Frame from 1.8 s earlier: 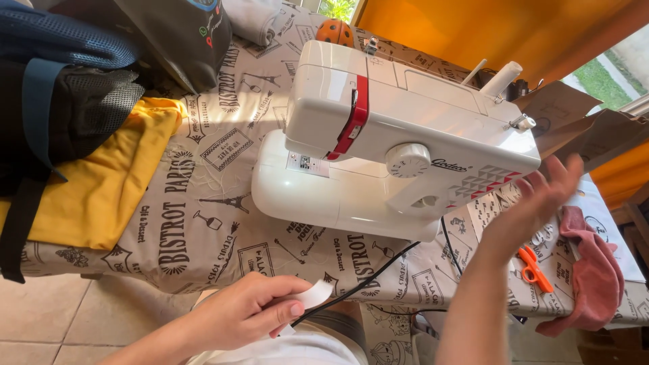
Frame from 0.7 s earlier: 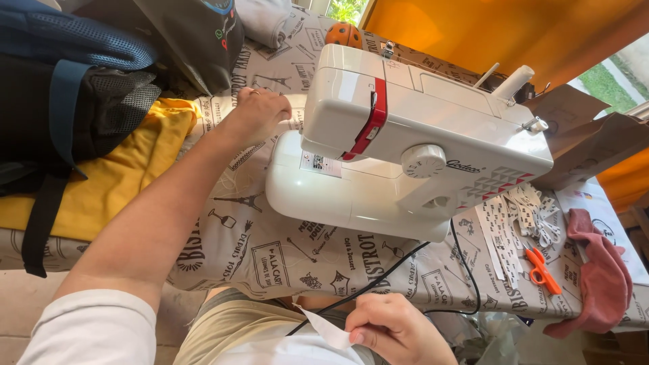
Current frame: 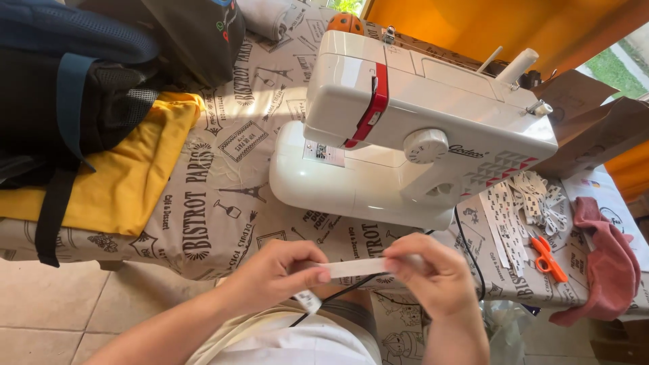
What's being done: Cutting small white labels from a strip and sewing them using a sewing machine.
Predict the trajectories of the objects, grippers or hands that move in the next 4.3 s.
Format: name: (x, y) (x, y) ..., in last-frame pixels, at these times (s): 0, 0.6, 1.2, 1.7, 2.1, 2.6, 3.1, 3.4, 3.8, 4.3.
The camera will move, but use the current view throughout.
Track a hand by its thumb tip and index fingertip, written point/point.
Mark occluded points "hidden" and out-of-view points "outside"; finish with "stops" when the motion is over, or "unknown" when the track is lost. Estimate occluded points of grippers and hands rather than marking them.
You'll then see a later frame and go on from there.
white printed label strip: (345, 269) (340, 236) (356, 233) (346, 229) (346, 227) (339, 257) (355, 239) (352, 236) (354, 232) (356, 225)
left hand: (331, 278)/(328, 284) (244, 249)/(241, 257) (334, 247)/(340, 212) (342, 234)/(345, 212) (356, 236)/(351, 236) (334, 208)/(351, 239) (349, 234)/(347, 241) (344, 232)/(351, 230) (340, 230)/(351, 225) (354, 226)/(357, 226)
right hand: (389, 267)/(386, 258) (439, 228)/(446, 217) (393, 219)/(398, 207) (369, 221)/(370, 210) (358, 229)/(366, 219) (362, 237)/(356, 226) (383, 235)/(376, 219) (370, 232)/(379, 221) (373, 228)/(381, 219) (358, 228)/(380, 217)

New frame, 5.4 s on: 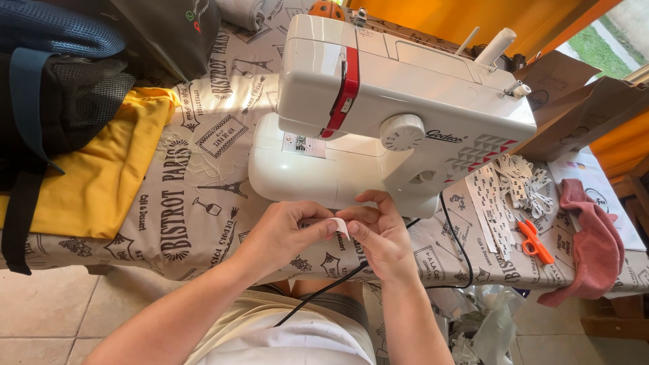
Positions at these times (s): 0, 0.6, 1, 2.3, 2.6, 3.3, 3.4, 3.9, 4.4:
white printed label strip: (340, 225) (336, 229) (336, 222) (278, 149) (291, 153) (278, 146) stops
left hand: (335, 224)/(340, 223) (336, 226)/(343, 226) (338, 227)/(343, 226) (235, 142)/(241, 140) (281, 165)/(289, 159) (300, 170)/(300, 151) stops
right hand: (351, 224)/(361, 200) (345, 227)/(361, 203) (345, 222)/(369, 224) (320, 154)/(324, 162) (323, 155)/(328, 159) (330, 138)/(332, 147) (330, 137)/(331, 143) (334, 145)/(337, 140) (532, 155)/(532, 148)

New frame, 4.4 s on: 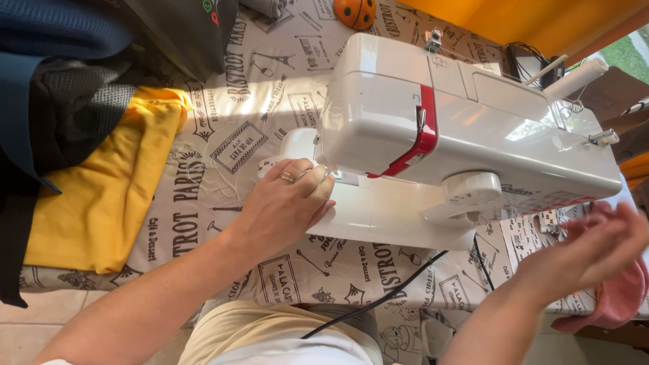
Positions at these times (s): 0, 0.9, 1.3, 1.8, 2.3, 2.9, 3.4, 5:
right hand: (613, 223)/(605, 205) (549, 217)/(560, 206) (454, 229)/(473, 220) (457, 230)/(457, 225) (457, 231)/(476, 220) (458, 228)/(452, 223) (459, 228)/(452, 225) (603, 238)/(613, 228)

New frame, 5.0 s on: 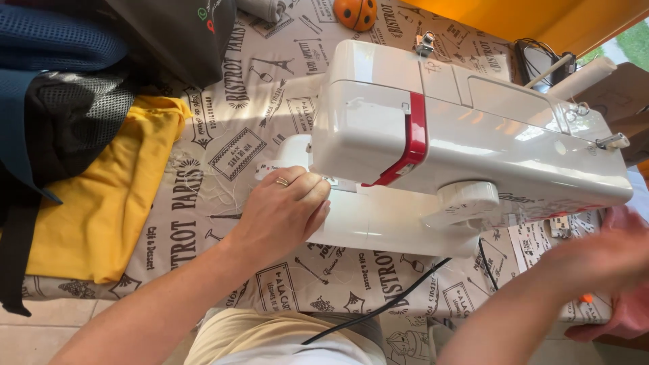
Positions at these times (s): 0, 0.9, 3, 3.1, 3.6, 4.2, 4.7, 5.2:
right hand: (616, 244)/(628, 233) (626, 210)/(613, 181) outside/(620, 208) (645, 186)/(618, 141) outside/(634, 147) (430, 209)/(428, 204) (382, 150)/(385, 143) (521, 277)/(518, 262)

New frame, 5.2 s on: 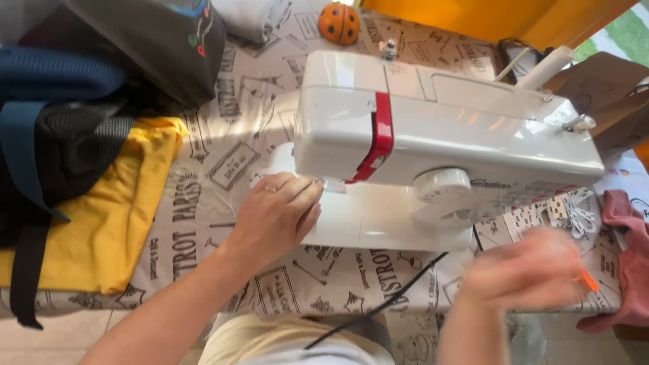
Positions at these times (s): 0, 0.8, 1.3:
left hand: (317, 204)/(320, 186) (317, 202)/(316, 187) (303, 187)/(290, 194)
right hand: (508, 263)/(505, 249) (601, 116)/(594, 104) (635, 230)/(598, 190)

